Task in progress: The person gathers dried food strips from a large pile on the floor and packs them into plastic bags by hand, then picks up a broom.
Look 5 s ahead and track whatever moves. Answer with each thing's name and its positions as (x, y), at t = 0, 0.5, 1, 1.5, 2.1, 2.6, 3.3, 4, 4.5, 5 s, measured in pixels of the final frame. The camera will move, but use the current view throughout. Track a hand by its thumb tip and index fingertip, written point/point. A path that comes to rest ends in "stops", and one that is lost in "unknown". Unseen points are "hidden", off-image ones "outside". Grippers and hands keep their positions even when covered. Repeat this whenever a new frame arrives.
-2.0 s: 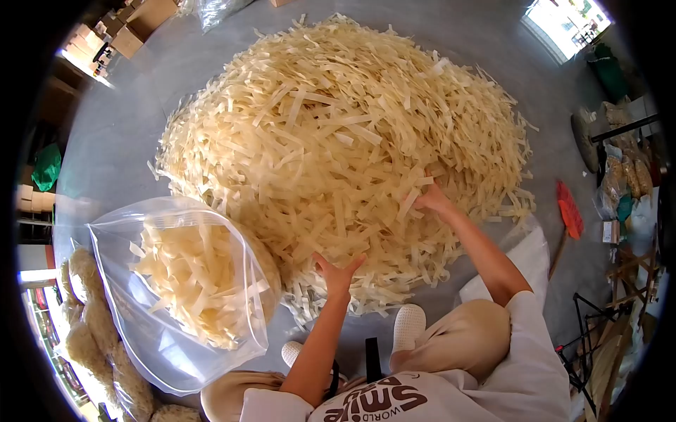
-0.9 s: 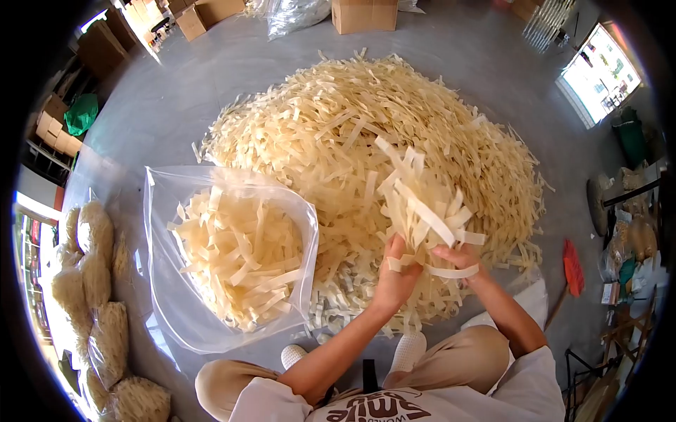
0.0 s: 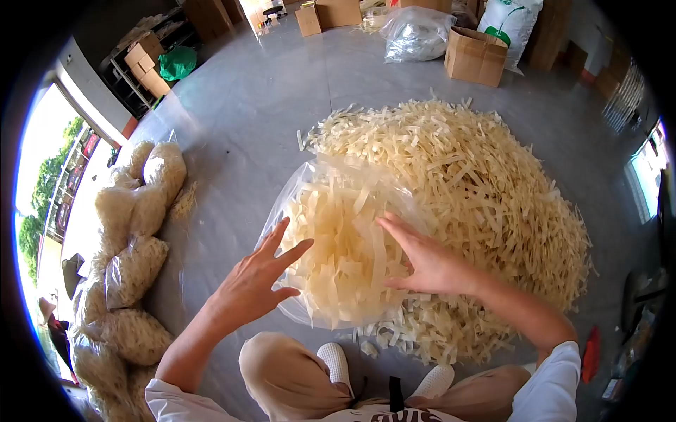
clear plastic bag of dried strips: (342, 243) (342, 243) (342, 243) (342, 243) (342, 243) (342, 243) (342, 243) (348, 251) (288, 212) (282, 218)
bunch of pale dried strips: hidden hidden hidden hidden (466, 311) (533, 257) (329, 242) (346, 252) hidden hidden
left hand: (297, 290)/(310, 243) (308, 272)/(309, 247) (442, 359)/(421, 325) (424, 347)/(382, 347) (461, 337)/(440, 305) (514, 311)/(511, 253) (269, 296)/(306, 237) (281, 273)/(266, 256) (160, 181)/(168, 190) (195, 182)/(199, 196)
right hand: (384, 275)/(381, 222) (454, 230)/(450, 200) (504, 285)/(522, 262) (521, 313)/(535, 310) (470, 318)/(471, 307) (530, 292)/(532, 265) (368, 273)/(364, 221) (414, 235)/(427, 243) (384, 149)/(385, 179) (363, 172)/(366, 190)

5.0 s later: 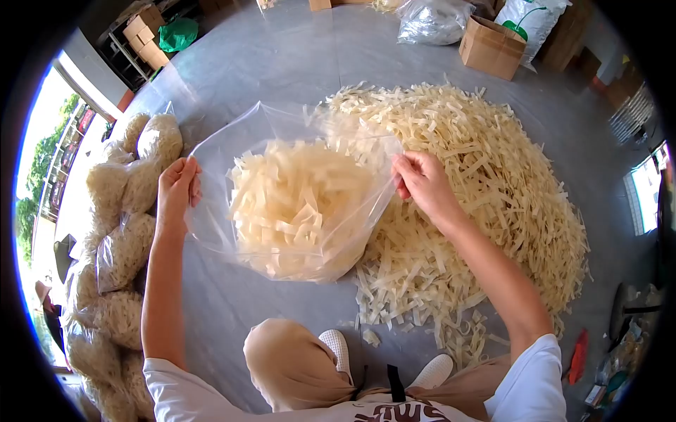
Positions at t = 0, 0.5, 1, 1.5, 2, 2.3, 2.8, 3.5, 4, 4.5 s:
clear plastic bag of dried strips: (294, 200) (314, 200) stops
bunch of pale dried strips: hidden hidden hidden hidden (419, 226) (417, 236) (421, 260) (456, 245) (472, 241) (540, 169)
left hand: (195, 158)/(200, 174) (190, 152)/(200, 169) (331, 314)/(330, 304) (444, 267)/(413, 235) (418, 265)/(381, 239) (424, 269)/(393, 241) (426, 292)/(414, 262) (450, 258)/(436, 241) (477, 264)/(469, 243) (564, 218)/(547, 120)
right hand: (394, 157)/(396, 178) (421, 173)/(421, 194) (489, 228)/(499, 210) (491, 243)/(512, 210) (461, 223)/(471, 183) (448, 247)/(454, 211) (453, 282)/(457, 249) (480, 258)/(496, 243) (486, 263)/(485, 254) (558, 212)/(538, 188)

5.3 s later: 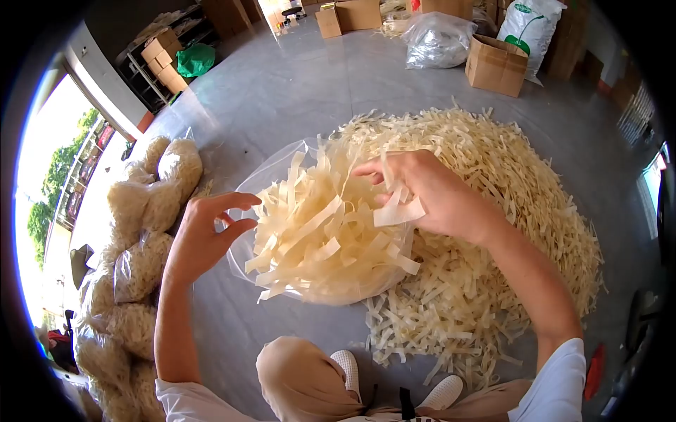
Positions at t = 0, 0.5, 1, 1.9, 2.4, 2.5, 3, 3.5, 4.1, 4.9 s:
clear plastic bag of dried strips: (322, 228) (330, 228) (292, 223) (280, 251) (292, 248) (295, 249) (301, 252) stops
left hand: (251, 229)/(256, 200) (233, 210)/(230, 216) (164, 183)/(171, 200) (182, 206)/(181, 222) (191, 199)/(192, 210) (191, 194)/(191, 189) (445, 363)/(463, 345) (428, 342)/(445, 328) (437, 334)/(452, 319) (431, 368)/(437, 337)
right hand: (379, 213)/(369, 178) (422, 208)/(431, 205) (409, 147)/(412, 164) (455, 227)/(446, 232) (485, 267)/(480, 268) (492, 272)/(487, 272) (491, 310)/(492, 305) (498, 381)/(501, 376) (458, 414)/(462, 405) (485, 415)/(488, 403)

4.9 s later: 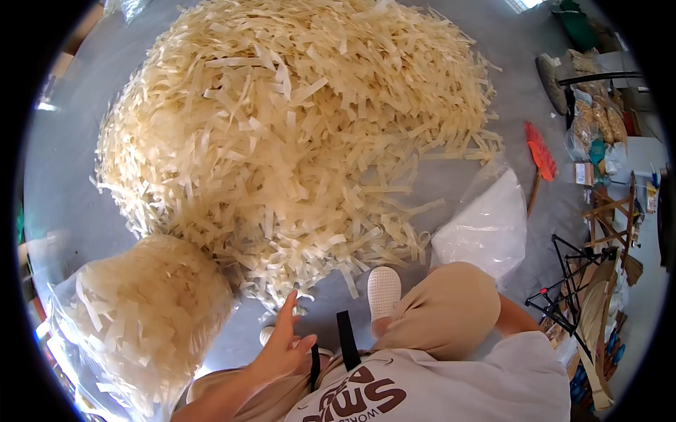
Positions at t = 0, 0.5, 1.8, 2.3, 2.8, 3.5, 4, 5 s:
left hand: (311, 340)/(291, 295) (259, 280)/(241, 298) (262, 180)/(250, 164) (352, 309)/(356, 303) (338, 257)/(335, 237) (308, 240)/(309, 242) (314, 231)/(311, 230) (315, 207)/(315, 207)
right hand: (440, 303)/(433, 285) (422, 254)/(425, 230) (366, 121)/(378, 83) (382, 255)/(378, 250) (371, 236)/(363, 224) (385, 245)/(377, 241) (381, 202)/(374, 196) (371, 222)/(362, 217)

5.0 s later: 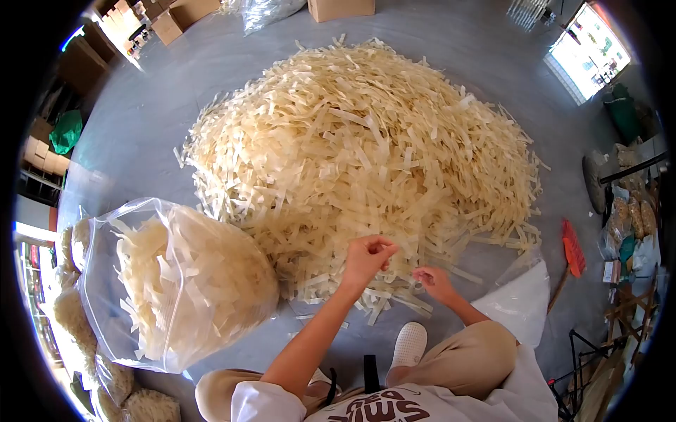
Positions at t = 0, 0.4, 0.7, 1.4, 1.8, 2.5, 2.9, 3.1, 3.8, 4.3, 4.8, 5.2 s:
left hand: (394, 245)/(393, 245) (66, 335)/(48, 245) (367, 223)/(372, 229) (364, 266)/(367, 262) (367, 305)/(363, 306) (370, 305)/(360, 304) (375, 298)/(365, 306) (377, 297)/(367, 306) (379, 299)/(372, 310) (366, 329)/(363, 342) (364, 366)/(354, 368) (271, 421)/(261, 418)
right hand: (420, 278)/(414, 273) (421, 278)/(416, 274) (411, 298)/(406, 293) (426, 315)/(418, 312) (432, 371)/(425, 370) (440, 379)/(434, 377) (439, 383)/(433, 381) (442, 379)/(436, 377) (441, 381)/(434, 380) (450, 393)/(443, 390) (483, 361)/(485, 361) (454, 377)/(468, 361)

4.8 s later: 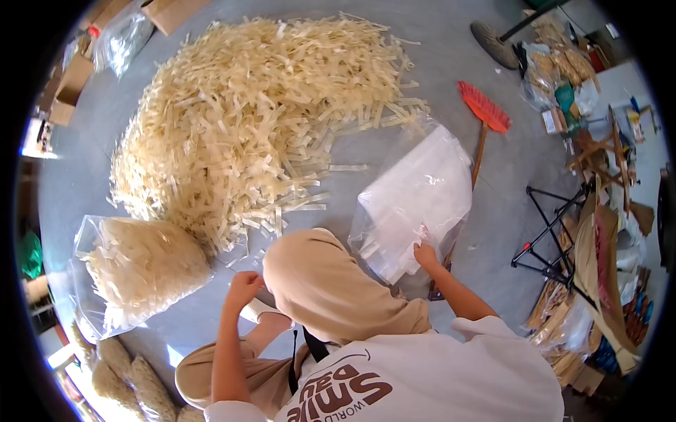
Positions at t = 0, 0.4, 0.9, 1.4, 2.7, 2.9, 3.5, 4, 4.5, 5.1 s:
empty clear plastic bag: (414, 200) (414, 200) (416, 202) (418, 206) (421, 215) (434, 218) (419, 223) (418, 213) (417, 211) (343, 273)
left hand: (260, 277)/(258, 283) (186, 335)/(185, 338) (183, 338)/(191, 344) (246, 318)/(245, 313) (374, 268)/(374, 264) (364, 273)/(362, 270) (433, 290)/(419, 241) (412, 238)/(420, 246) (413, 243)/(423, 253) (213, 301)/(255, 298)
right hand: (413, 243)/(419, 242) (390, 269)/(397, 248) (405, 250)/(408, 249) (407, 241)/(406, 247) (499, 197)/(495, 201) (527, 189)/(523, 189) (448, 215)/(441, 211) (375, 278)/(365, 270) (365, 262)/(364, 250) (404, 236)/(408, 227)

